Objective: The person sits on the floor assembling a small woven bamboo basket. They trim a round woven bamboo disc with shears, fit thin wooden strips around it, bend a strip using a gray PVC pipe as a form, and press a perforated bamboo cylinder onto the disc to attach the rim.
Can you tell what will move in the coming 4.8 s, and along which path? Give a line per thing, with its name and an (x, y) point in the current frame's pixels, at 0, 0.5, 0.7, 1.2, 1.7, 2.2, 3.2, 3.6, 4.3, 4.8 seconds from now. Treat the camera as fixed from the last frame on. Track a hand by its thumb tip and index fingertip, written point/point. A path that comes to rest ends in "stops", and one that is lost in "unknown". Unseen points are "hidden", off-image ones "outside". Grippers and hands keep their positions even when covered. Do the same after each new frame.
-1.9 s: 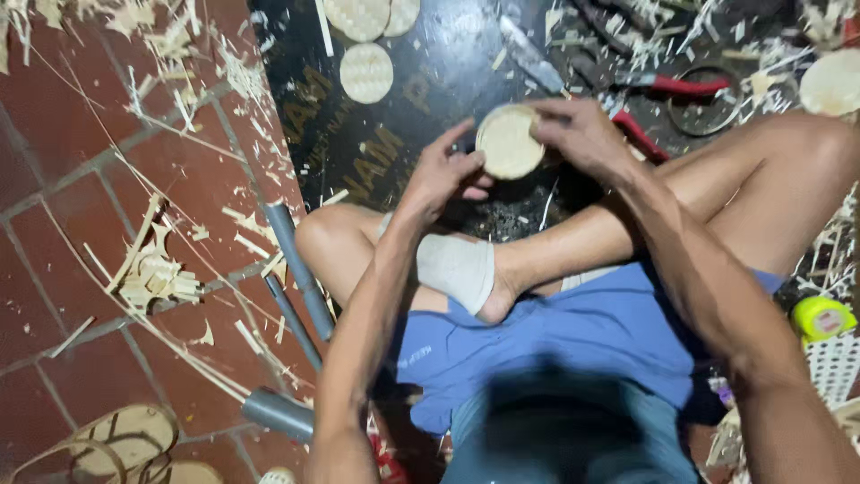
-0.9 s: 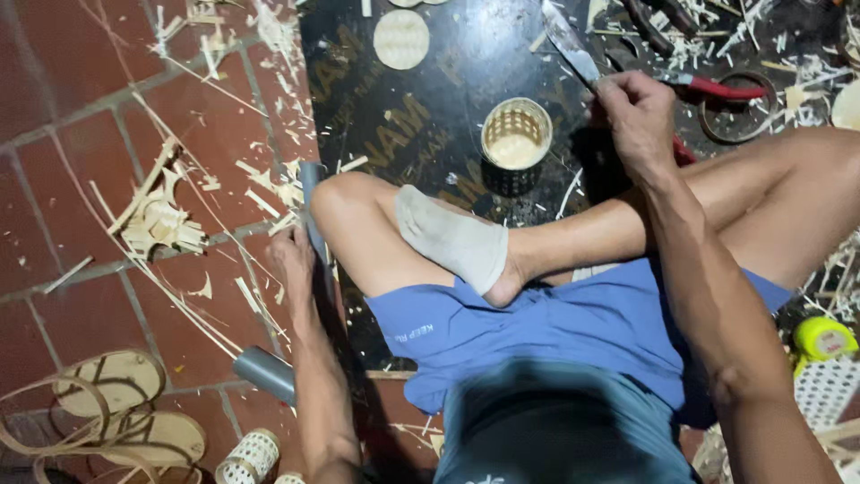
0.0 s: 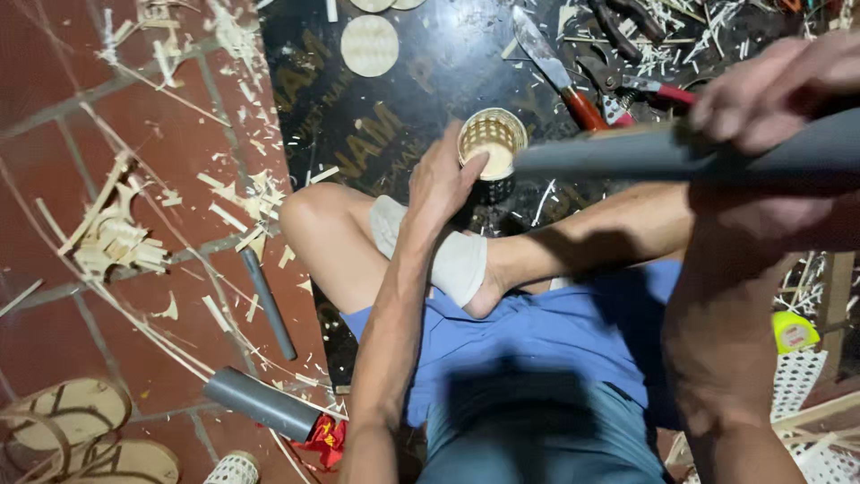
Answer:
perforated woven bamboo basket: (492, 151) (515, 161) (525, 168) (536, 180) (529, 194) (529, 193) (532, 195) (538, 194) (505, 177) (519, 176)
gray PVC pipe with tan strip: (685, 155) (565, 132) (581, 137) (581, 173) (587, 204) (574, 207) (531, 185) (557, 226) (585, 206) (526, 171)
left hand: (477, 143)/(452, 106) (493, 167)/(494, 117) (514, 200)/(521, 127) (516, 209)/(524, 140) (509, 231)/(514, 168) (509, 220)/(504, 160) (505, 184)/(510, 152) (504, 183)/(514, 151) (482, 159)/(476, 138) (487, 152)/(485, 147)
right hand: (791, 137)/(807, 42) (550, 180)/(548, 128) (603, 143)/(561, 144) (597, 199)/(563, 194) (597, 227)/(571, 233) (602, 250)/(566, 223) (554, 212)/(516, 197) (576, 228)/(551, 221) (690, 251)/(615, 226) (594, 241)/(532, 226)

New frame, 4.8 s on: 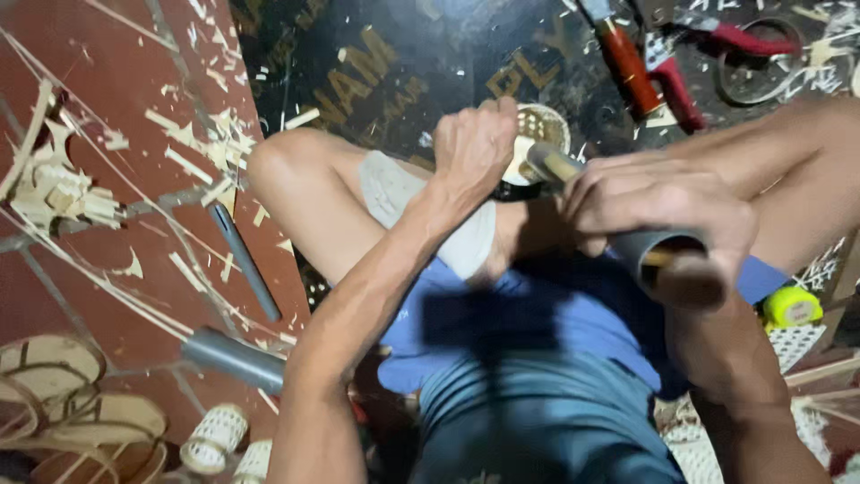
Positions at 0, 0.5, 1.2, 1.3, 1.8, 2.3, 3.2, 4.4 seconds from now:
perforated woven bamboo basket: (537, 144) (541, 150) (546, 174) (536, 187) (465, 170) (516, 182) (508, 127) (506, 146)
gray PVC pipe with tan strip: (615, 218) (607, 190) (806, 120) (749, 15) (491, 32) (522, 107) stops
left hand: (505, 118)/(502, 110) (519, 129)/(511, 129) (482, 149)/(495, 114) (467, 169)/(480, 129) (406, 162)/(408, 128) (467, 180)/(444, 135) (475, 116)/(468, 93) (482, 95)/(472, 98)
right hand: (683, 305)/(580, 254) (643, 216)/(591, 177) outside outside (609, 6)/outside (507, 259)/(572, 197) (563, 83)/(560, 83) (508, 88)/(530, 86)

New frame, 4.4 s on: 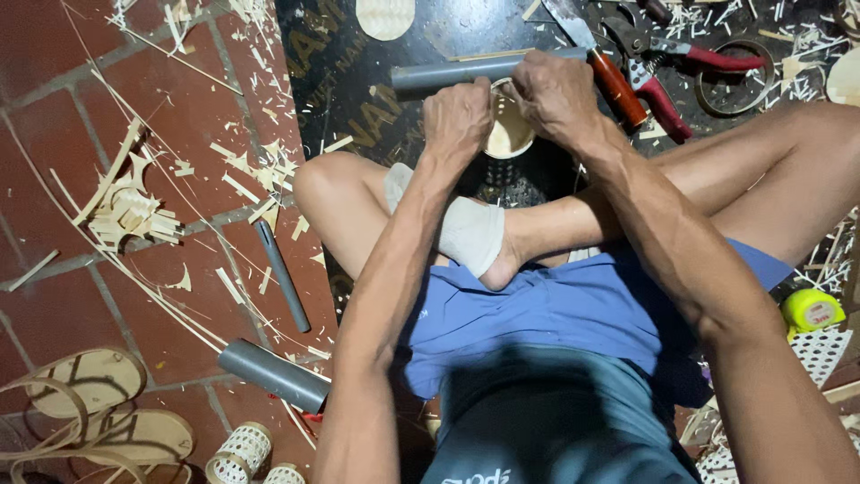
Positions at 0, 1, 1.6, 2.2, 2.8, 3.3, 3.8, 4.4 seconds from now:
gray PVC pipe with tan strip: (489, 71) (489, 71) (489, 71) outside outside (468, 116) (510, 194) (514, 195)
thin bamboo strip: hidden hidden hidden outside outside outside (672, 142) (666, 162)
left hand: (485, 94)/(477, 98) (485, 121)/(482, 117) (486, 129)/(476, 116) (417, 44)/(427, 20) (469, 37)/outside (423, 105)/(424, 81) (533, 195)/(504, 140) (520, 185)/(500, 144)
right hand: (504, 85)/(523, 83) (538, 109)/(543, 108) (546, 126)/(549, 118) outside outside (675, 57)/(679, 54) (572, 142)/(560, 143) (562, 164)/(555, 166)

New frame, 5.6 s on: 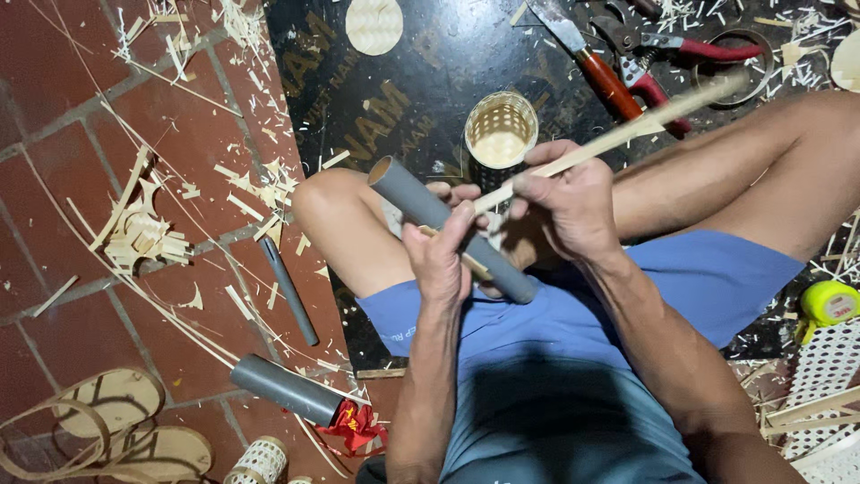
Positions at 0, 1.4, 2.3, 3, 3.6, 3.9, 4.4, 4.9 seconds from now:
gray PVC pipe with tan strip: (453, 229) (401, 255) (398, 185) (484, 253) (500, 248) (496, 248) (476, 257) (466, 261)
thin bamboo strip: (607, 141) hidden (41, 74) stops
thin bamboo strip: hidden hidden hidden outside (653, 184) (642, 190) (604, 218) (589, 286)
left hand: (471, 208)/(452, 191) (375, 225)/(377, 203) (355, 182)/(400, 162) (474, 242)/(483, 221) (520, 259)/(493, 210) (513, 261)/(488, 210) (467, 248)/(482, 234) (434, 255)/(476, 255)
right hand: (521, 176)/(529, 155) outside/(501, 6) unknown

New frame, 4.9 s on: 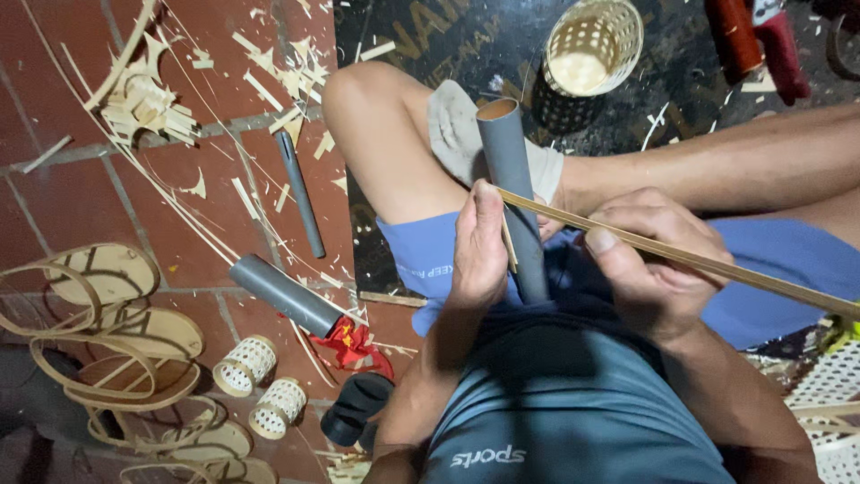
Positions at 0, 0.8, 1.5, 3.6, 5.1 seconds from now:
gray PVC pipe with tan strip: (513, 199) (510, 195) (506, 190) (539, 167) (511, 199)
thin bamboo strip: (679, 254) (664, 287) (688, 156) outside outside
thin bamboo strip: hidden hidden hidden outside (660, 243)
left hand: (481, 185)/(525, 195) (477, 188)/(528, 200) (467, 167)/(519, 185) (508, 138)/(541, 141) (487, 206)/(534, 192)
right hand: (609, 232)/(605, 230) (599, 256)/(616, 247) (625, 170)/(596, 176) outside (692, 242)/(673, 237)

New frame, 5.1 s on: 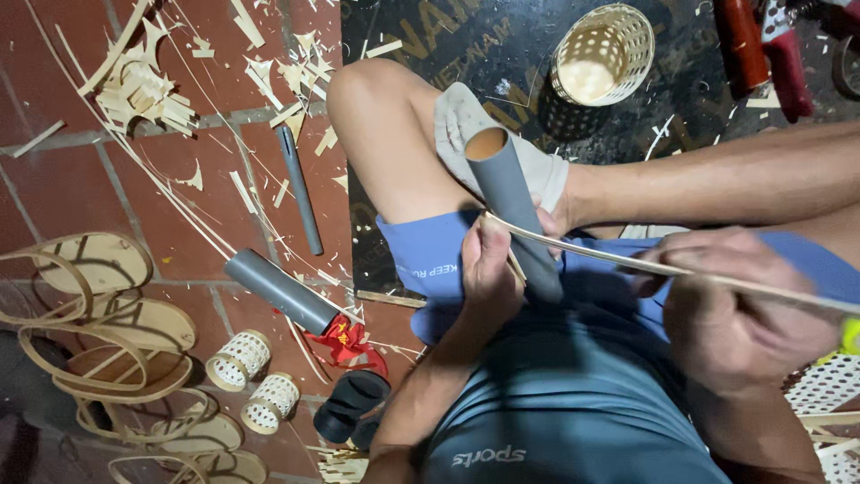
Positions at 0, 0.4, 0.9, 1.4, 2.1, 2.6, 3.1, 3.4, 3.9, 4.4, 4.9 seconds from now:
gray PVC pipe with tan strip: (515, 215) (535, 267) (622, 254) (586, 181) (570, 213) (648, 207) (637, 166) (665, 250) (516, 165) (275, 70) (289, 116)
thin bamboo strip: (665, 270) (565, 207) (456, 226) (551, 295) (661, 203) (631, 212) (626, 167) (644, 259) (517, 170) (665, 32) (573, 56)
left hand: (491, 222)/(538, 208) (524, 279)/(571, 283) (593, 294)/(609, 227) (610, 209)/(579, 140) (547, 235)/(580, 183) (631, 243)/(637, 171) (623, 200)/(618, 124) (619, 278)/(642, 237) (511, 192)/(496, 116) (290, 85)/(273, 72) (319, 75)/(324, 63)
right hand: (700, 274)/(679, 266) (566, 182)/(562, 198) (828, 32)/(797, 29) (513, 457)/(542, 402) (793, 184)/(766, 206) (645, 123)/(622, 117) (657, 178)/(673, 178) (677, 279)/(699, 198) (539, 222)/(548, 191) (600, 140)/(599, 117) (552, 141)/(565, 122)

